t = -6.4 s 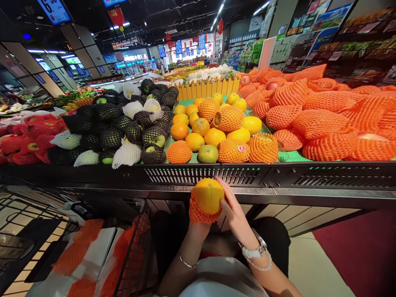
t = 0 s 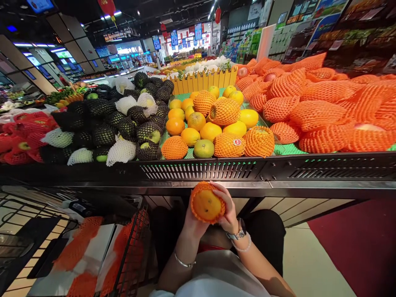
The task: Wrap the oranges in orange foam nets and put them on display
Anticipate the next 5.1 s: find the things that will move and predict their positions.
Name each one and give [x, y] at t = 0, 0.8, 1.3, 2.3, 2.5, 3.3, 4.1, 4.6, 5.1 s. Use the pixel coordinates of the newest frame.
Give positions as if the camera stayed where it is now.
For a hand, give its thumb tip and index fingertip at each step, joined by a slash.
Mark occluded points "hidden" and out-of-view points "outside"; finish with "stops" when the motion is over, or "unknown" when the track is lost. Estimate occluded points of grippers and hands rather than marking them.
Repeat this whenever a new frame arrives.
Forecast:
yellow-orange citrus fruit: [207, 204] [214, 197] [210, 194] [219, 198] [220, 193] [209, 198] [210, 195] [235, 199] [209, 202]
orange foam net: [207, 204] [211, 198] [210, 198] [217, 199] [219, 195] [208, 199] [210, 195] [235, 199] [209, 202]
right hand: [220, 221]/[213, 189] [222, 183]/[219, 186] [224, 183]/[221, 186] [214, 220]/[231, 183] [219, 211]/[228, 179] [212, 203]/[201, 194] [233, 212]/[221, 183] [251, 193]/[238, 179] [225, 213]/[212, 181]

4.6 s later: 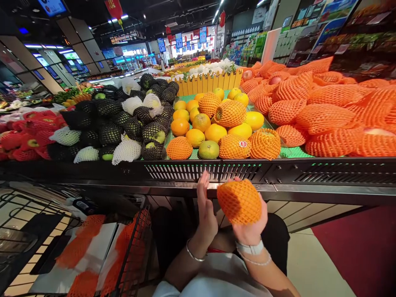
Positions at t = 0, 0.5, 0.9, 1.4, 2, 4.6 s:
yellow-orange citrus fruit: [239, 201] [214, 203] [215, 210] [207, 202] [235, 183] [172, 127]
orange foam net: [239, 201] [214, 203] [215, 210] [207, 201] [234, 184] [172, 127]
left hand: [208, 200]/[207, 175] [195, 194]/[202, 186] [200, 197]/[206, 190] [190, 191]/[200, 184] [224, 209]/[203, 169] [127, 219]/[126, 220]
right hand: [256, 196]/[243, 181] [231, 214]/[218, 182] [224, 209]/[208, 196] [215, 230]/[214, 202] [230, 199]/[251, 173] [203, 205]/[196, 202]

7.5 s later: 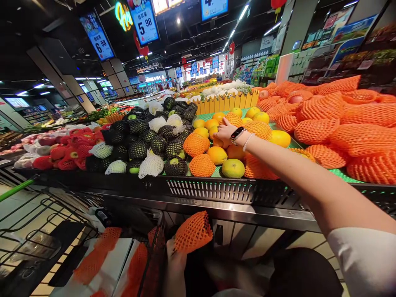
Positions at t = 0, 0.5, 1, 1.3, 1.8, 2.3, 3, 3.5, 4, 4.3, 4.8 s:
orange citrus fruit with greenish patch: [221, 138] [233, 133] [281, 191] [263, 205] [257, 223] [242, 222] [248, 220] [247, 215] [230, 208] [236, 207] [220, 221]
orange foam net: [193, 233] [193, 217] [215, 219] [233, 220] [242, 225] [234, 223] [246, 220] [247, 214] [230, 209] [237, 207] [219, 220]
left hand: [185, 244]/[183, 253] [184, 233]/[186, 216] unknown
right hand: [217, 142]/[216, 137] [230, 147]/[231, 119] [297, 207]/[292, 178] [278, 214]/[269, 191] [273, 231]/[257, 201] [261, 231]/[247, 204] [264, 239]/[259, 205] [264, 223]/[244, 209] [238, 231]/[229, 221] [242, 231]/[231, 215] [235, 241]/[222, 223]

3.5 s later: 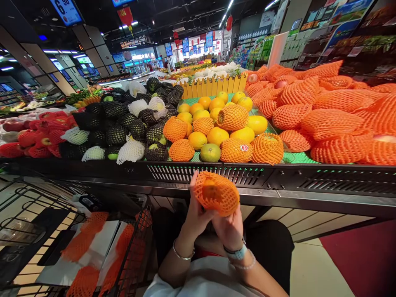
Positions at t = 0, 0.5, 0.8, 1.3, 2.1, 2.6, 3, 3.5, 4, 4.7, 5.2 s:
orange citrus fruit with greenish patch: [217, 195] [203, 190] [209, 188] [195, 201] [196, 201] [200, 195] [198, 199] [197, 207] [195, 197] [202, 196] [217, 198]
orange foam net: [217, 194] [203, 190] [209, 188] [194, 200] [196, 201] [201, 195] [198, 199] [197, 207] [195, 197] [200, 198] [217, 199]
left hand: [213, 211]/[193, 173] [208, 201]/[186, 168] [216, 208]/[195, 173] [162, 199]/[168, 167] [195, 198]/[199, 177] [191, 196]/[190, 200] [189, 198]/[192, 188] [203, 211]/[207, 198] [180, 196]/[185, 182] [182, 194]/[194, 190] [213, 217]/[194, 200]
right hand: [232, 201]/[218, 190] [209, 209]/[203, 201] [212, 208]/[206, 196] [205, 217]/[197, 203] [200, 215]/[196, 198] [207, 210]/[200, 196] [206, 213]/[200, 200] [202, 219]/[196, 199] [205, 204]/[204, 189] [202, 215]/[216, 178] [235, 198]/[222, 184]

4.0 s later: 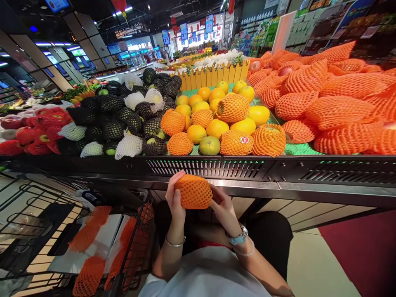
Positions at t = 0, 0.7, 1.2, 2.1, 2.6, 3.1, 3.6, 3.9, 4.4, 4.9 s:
orange citrus fruit with greenish patch: [194, 191] [201, 190] [216, 192] [202, 191] [208, 194] [220, 194] [215, 199] [210, 199] [210, 199] [212, 192]
orange foam net: [194, 191] [199, 191] [216, 192] [201, 193] [207, 196] [219, 196] [216, 201] [210, 201] [210, 199] [213, 192]
left hand: [178, 190]/[184, 177] [181, 188]/[193, 184] [212, 210]/[192, 194] [192, 203]/[181, 187] [201, 204]/[186, 190] [209, 205]/[204, 193] [215, 194]/[206, 175] [203, 195]/[190, 177] [196, 188]/[205, 188] [192, 199]/[198, 178]
right hand: [204, 198]/[203, 183] [200, 208]/[215, 171] [234, 191]/[222, 177] [224, 199]/[226, 173] [221, 206]/[218, 174] [241, 194]/[227, 175] [229, 193]/[214, 177] [217, 182]/[207, 178] [219, 182]/[211, 169] [226, 201]/[223, 182]

